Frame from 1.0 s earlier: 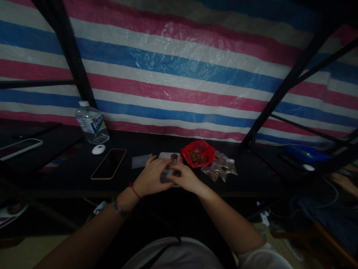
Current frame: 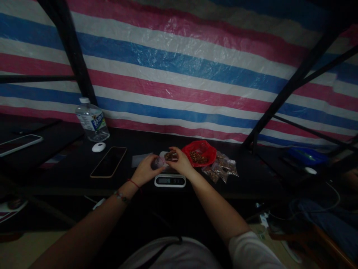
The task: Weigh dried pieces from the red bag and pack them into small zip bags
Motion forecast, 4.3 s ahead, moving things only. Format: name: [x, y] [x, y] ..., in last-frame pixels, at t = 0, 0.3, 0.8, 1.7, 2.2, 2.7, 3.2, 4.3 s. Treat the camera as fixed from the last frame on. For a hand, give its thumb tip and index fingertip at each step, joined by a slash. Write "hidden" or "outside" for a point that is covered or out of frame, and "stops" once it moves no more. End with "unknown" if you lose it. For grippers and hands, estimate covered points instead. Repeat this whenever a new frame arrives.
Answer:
small clear zip bag: [159, 162] [156, 162] [158, 162] [140, 160] [134, 160] [136, 161] [147, 159] [146, 159]
left hand: [164, 168]/[160, 158] [163, 167]/[159, 158] [165, 168]/[159, 156] [133, 144]/[149, 148] [123, 140]/[137, 140] [137, 158]/[141, 144] [151, 158]/[150, 152] [151, 158]/[150, 153]
right hand: [167, 162]/[168, 149] [164, 164]/[163, 155] [162, 160]/[158, 151] [173, 161]/[172, 150] [200, 147]/[197, 143] [200, 153]/[199, 150] [201, 161]/[198, 156] [198, 161]/[194, 158]

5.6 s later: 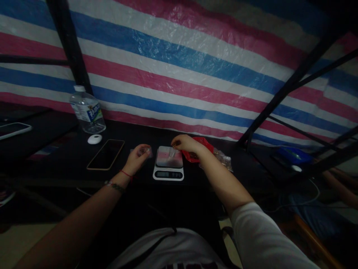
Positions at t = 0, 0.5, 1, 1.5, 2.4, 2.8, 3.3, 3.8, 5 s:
right hand: [176, 148]/[171, 146] [173, 151]/[170, 148] [174, 139]/[169, 139] [167, 142]/[165, 142] [163, 152]/[160, 151] [172, 145]/[169, 145] [195, 146]/[192, 147] [192, 150]/[188, 148] [194, 156]/[190, 154]

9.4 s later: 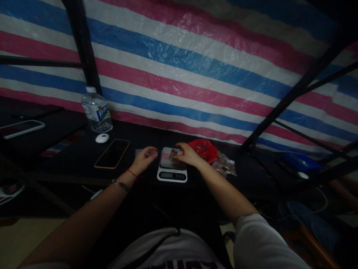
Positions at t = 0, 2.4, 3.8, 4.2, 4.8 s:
right hand: [175, 157]/[175, 146] [201, 161]/[195, 156] [187, 149]/[183, 148] [178, 153]/[176, 153] [178, 150]/[175, 150]

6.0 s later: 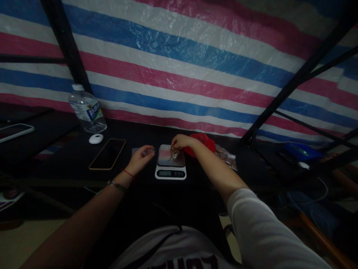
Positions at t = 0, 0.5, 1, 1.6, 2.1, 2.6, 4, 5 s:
small clear zip bag: [148, 152] [147, 152] [148, 153] [149, 153] [151, 154] [165, 160] [166, 162] [168, 168]
left hand: [155, 153]/[154, 149] [155, 153]/[154, 149] [155, 154]/[153, 149] [157, 155]/[155, 148] [160, 159]/[157, 155] [171, 166]/[168, 158] [175, 168]/[171, 157] [175, 175]/[176, 167]
right hand: [174, 149]/[172, 149] [173, 138]/[170, 135] [190, 146]/[189, 144] [186, 152]/[185, 147] [173, 157]/[173, 148] [172, 165]/[174, 151] [180, 163]/[176, 150] [180, 152]/[178, 141]

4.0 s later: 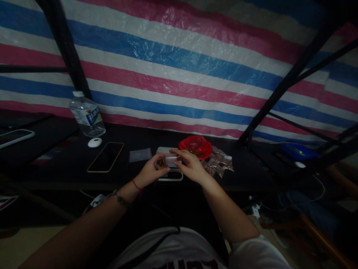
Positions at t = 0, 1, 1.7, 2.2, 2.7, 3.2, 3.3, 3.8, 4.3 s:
small clear zip bag: [162, 163] [163, 168] [180, 173] [170, 168] [169, 165] [170, 166] [170, 166] [171, 167] [172, 170]
small clear measuring cup: [172, 161] [175, 155] stops
left hand: [170, 169]/[167, 158] [169, 175]/[171, 168] [171, 179]/[175, 163] [174, 174]/[173, 167] [165, 159]/[166, 159] [165, 159]/[163, 160] [165, 159]/[164, 160] [168, 162]/[167, 163] [170, 166]/[170, 167]
right hand: [176, 163]/[171, 151] [176, 154]/[174, 143] [184, 167]/[182, 169] [177, 165]/[176, 162] [177, 160]/[177, 161] [178, 159]/[177, 160] [177, 160]/[176, 161] [174, 162]/[174, 162] [173, 165]/[171, 166]

